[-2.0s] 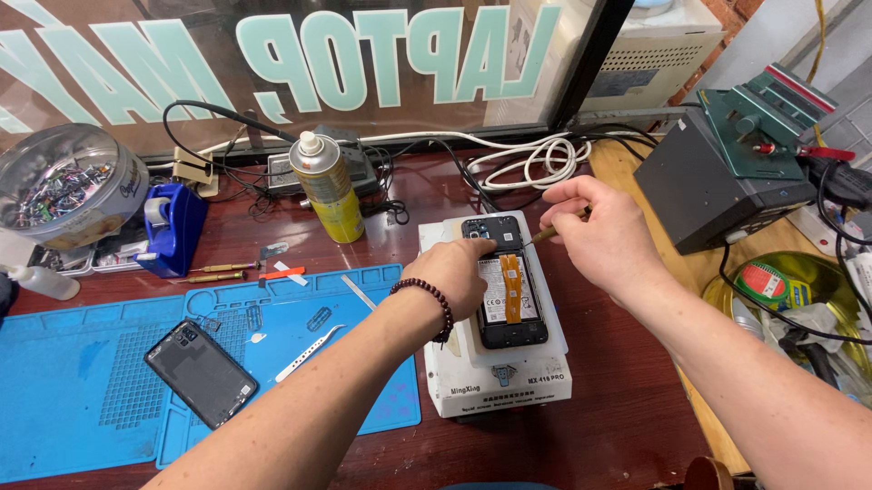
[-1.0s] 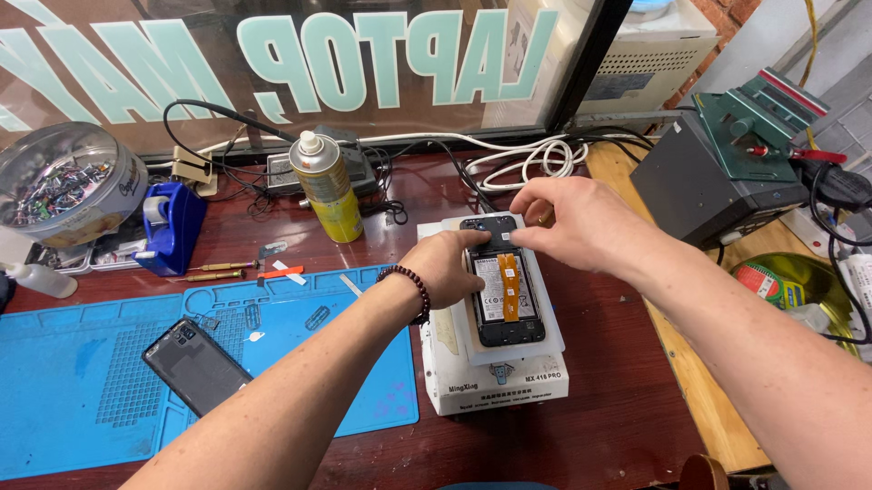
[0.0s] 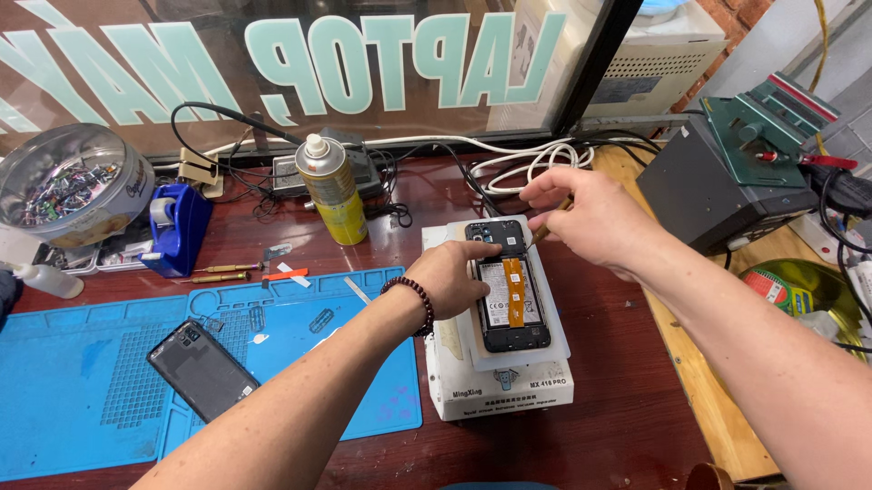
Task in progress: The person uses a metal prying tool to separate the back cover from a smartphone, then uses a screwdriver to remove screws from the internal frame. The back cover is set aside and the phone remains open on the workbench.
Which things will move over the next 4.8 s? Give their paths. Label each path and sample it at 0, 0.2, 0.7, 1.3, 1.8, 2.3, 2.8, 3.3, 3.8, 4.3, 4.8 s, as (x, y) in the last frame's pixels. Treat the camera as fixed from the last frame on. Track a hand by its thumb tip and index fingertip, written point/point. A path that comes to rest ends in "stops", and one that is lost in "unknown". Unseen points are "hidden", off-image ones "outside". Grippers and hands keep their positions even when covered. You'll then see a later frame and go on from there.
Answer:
gold precision screwdriver: (546, 227) (555, 220) (510, 221) (551, 225) (530, 214) (498, 210) (488, 193) (480, 209) (480, 210) (479, 208) (488, 201)
left hand: (486, 292)/(499, 249) (483, 279)/(482, 239) (454, 252)/(450, 250) (442, 287)/(448, 283) (437, 264)/(435, 252) (483, 274)/(457, 219) (481, 276)/(474, 219) (483, 276)/(476, 224) (478, 273)/(470, 225) (452, 241)/(454, 229) (457, 234)/(460, 222)
right hand: (548, 220)/(525, 201) (553, 211)/(542, 188) (511, 202)/(506, 187) (556, 206)/(550, 195) (530, 196)/(525, 184) (501, 193)/(492, 180) (474, 199)/(486, 190) (467, 184)/(466, 182) (471, 189)/(463, 183) (478, 194)/(460, 187) (486, 182)/(476, 170)

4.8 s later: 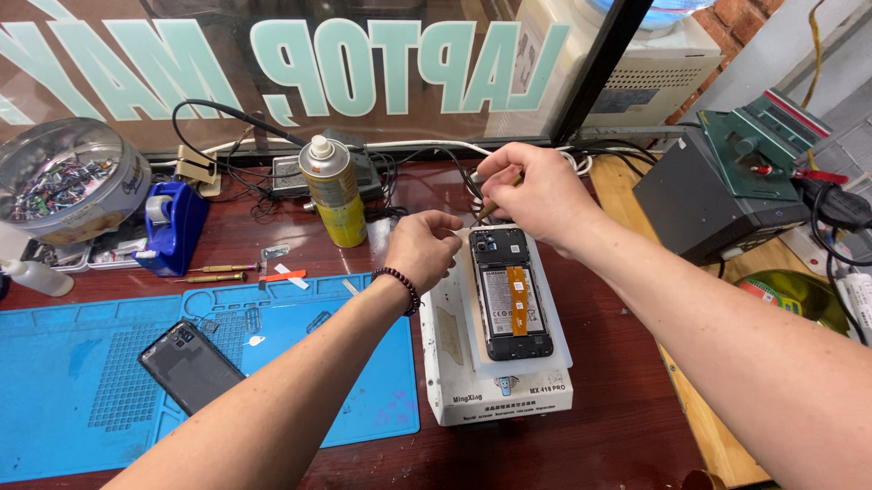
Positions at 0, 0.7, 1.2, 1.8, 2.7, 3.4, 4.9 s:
gold precision screwdriver: (490, 207) (498, 225) hidden hidden (488, 224) (507, 238) (480, 225)
left hand: (458, 238)/(460, 226) (428, 293)/(427, 293) (439, 300)/(438, 294) (436, 289)/(433, 276) (467, 250)/(460, 253) (437, 296)/(435, 295) (423, 292)/(441, 275)
right hand: (490, 187)/(479, 176) (500, 211)/(491, 196) (476, 213)/(488, 211) (476, 203)/(455, 202) (489, 211)/(475, 196) (509, 225)/(496, 211) (484, 225)/(462, 210)

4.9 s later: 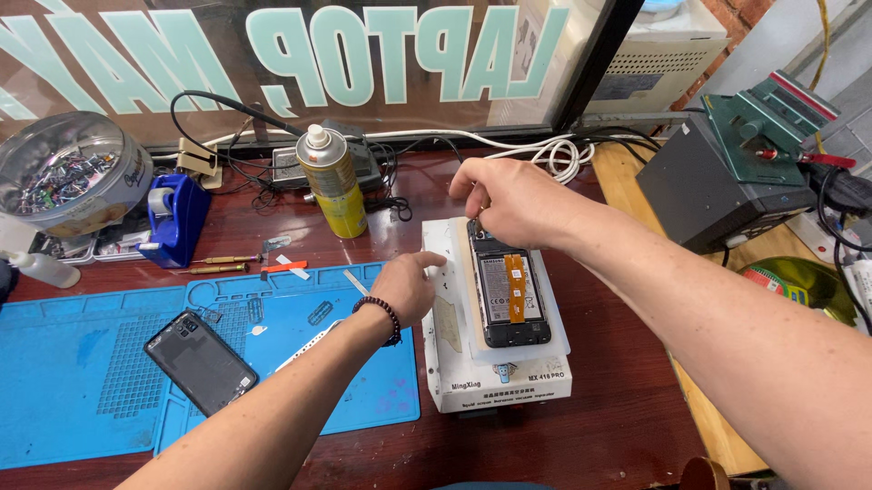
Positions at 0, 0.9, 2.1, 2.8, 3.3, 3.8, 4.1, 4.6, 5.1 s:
gold precision screwdriver: (478, 214) (479, 197) (539, 211) (534, 203) (530, 203) (508, 204) (516, 196) (513, 200) (534, 193)
left hand: (424, 281)/(441, 265) (461, 245)/(461, 233) (441, 288)/(439, 278) (473, 254)/(475, 237) (500, 272)/(494, 250) (496, 267)/(494, 251) (492, 267)/(492, 251) (488, 269)/(491, 250) (489, 248)/(478, 222)
right hand: (482, 213)/(460, 198) (479, 209)/(456, 195) (542, 197)/(537, 180) (537, 185)/(530, 177) (528, 184)/(526, 173) (499, 191)/(497, 180) (511, 172)/(488, 168) (512, 186)/(497, 169) (539, 171)/(525, 156)

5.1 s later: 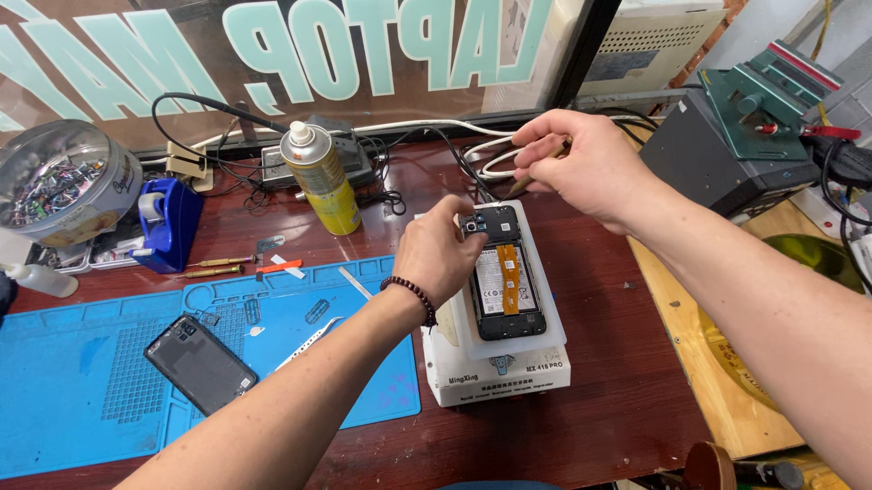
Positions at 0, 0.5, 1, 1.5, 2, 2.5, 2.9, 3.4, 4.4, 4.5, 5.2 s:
gold precision screwdriver: (526, 181) (518, 188) (504, 191) (484, 191) (484, 188) (484, 187) (499, 184) (520, 194) (547, 186) (550, 186) (540, 192)
left hand: (483, 239)/(471, 213) (428, 248)/(427, 245) (424, 268)/(429, 246) (426, 272)/(429, 256) (415, 256)/(421, 248) (441, 225)/(446, 210) (456, 224)/(452, 210) (430, 255)/(429, 255) (428, 281)/(430, 276) (424, 279)/(425, 276) (486, 268)/(457, 201)
right hand: (530, 158)/(515, 143) (523, 181)/(508, 158) (510, 179)/(494, 160) (490, 176)/(468, 172) (491, 175)/(472, 153) (494, 176)/(461, 161) (504, 167)/(484, 156) (519, 180)/(514, 164) (552, 169)/(547, 157) (555, 169)/(550, 156) (542, 178)/(533, 165)

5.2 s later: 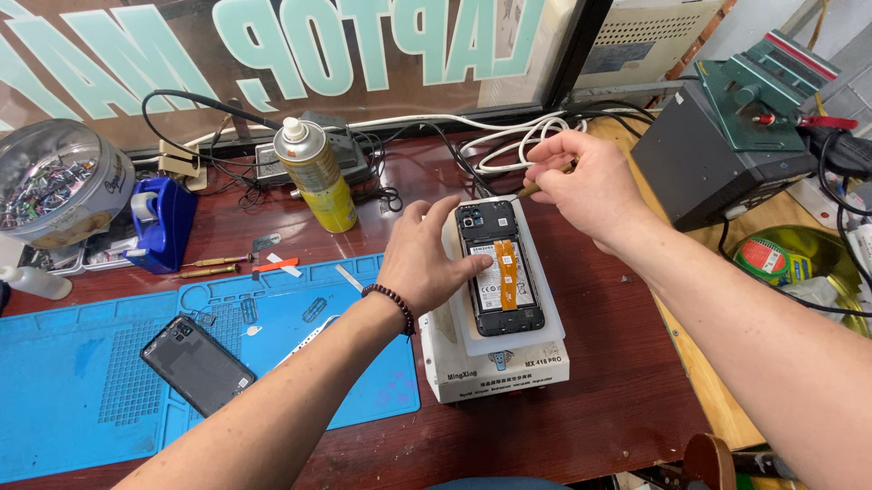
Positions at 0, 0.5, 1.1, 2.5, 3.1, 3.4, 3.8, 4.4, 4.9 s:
gold precision screwdriver: (537, 186) (520, 183) (522, 181) (516, 183) (530, 185) (525, 182) (531, 190) (583, 206) (585, 210)
left hand: (484, 264)/(454, 197) (486, 273)/(451, 203) (487, 273)/(451, 203) (480, 270)/(445, 200) (482, 269)/(440, 195) (484, 220)/(467, 193) (425, 238)/(426, 236) (418, 273)/(423, 255) (423, 276)/(419, 266)
right hand: (539, 172)/(530, 160) (512, 168)/(508, 157) (522, 163)/(517, 153) (497, 166)/(465, 158) (522, 162)/(496, 149) (533, 157)/(520, 135) (562, 158)/(560, 125) (593, 180)/(581, 166) (593, 185)/(583, 175)

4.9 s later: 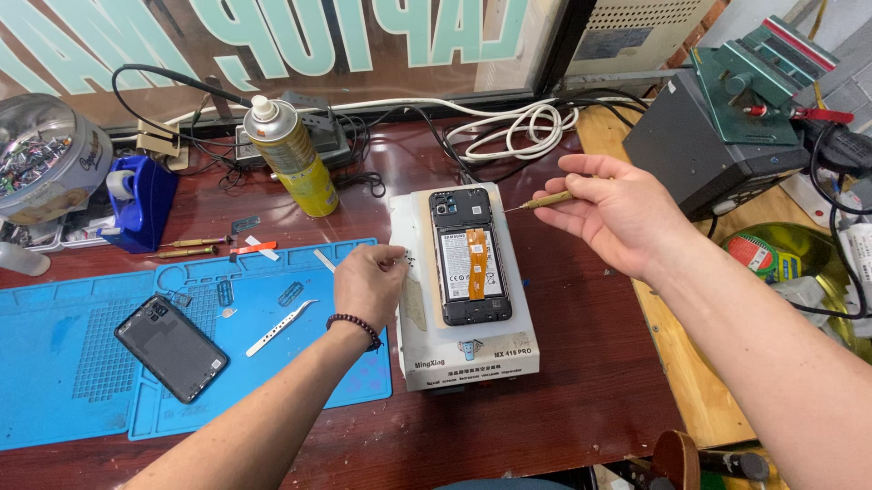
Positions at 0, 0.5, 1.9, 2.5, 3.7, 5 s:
gold precision screwdriver: (553, 199) (545, 207) (319, 369) stops
curved silver tweezers: (278, 328) (278, 328) (297, 310) (375, 222) (491, 232) (508, 227)
left hand: (403, 263)/(400, 253) (411, 261)/(406, 255) (304, 318)/(289, 304) (344, 197)/(349, 184) (476, 247)/(419, 177) (476, 248)/(438, 209)
right hand: (573, 175)/(565, 164) (570, 182)/(560, 170) (518, 177)/(505, 185) (504, 189)/(488, 195) (495, 236)/(500, 232) (506, 232)/(505, 230)

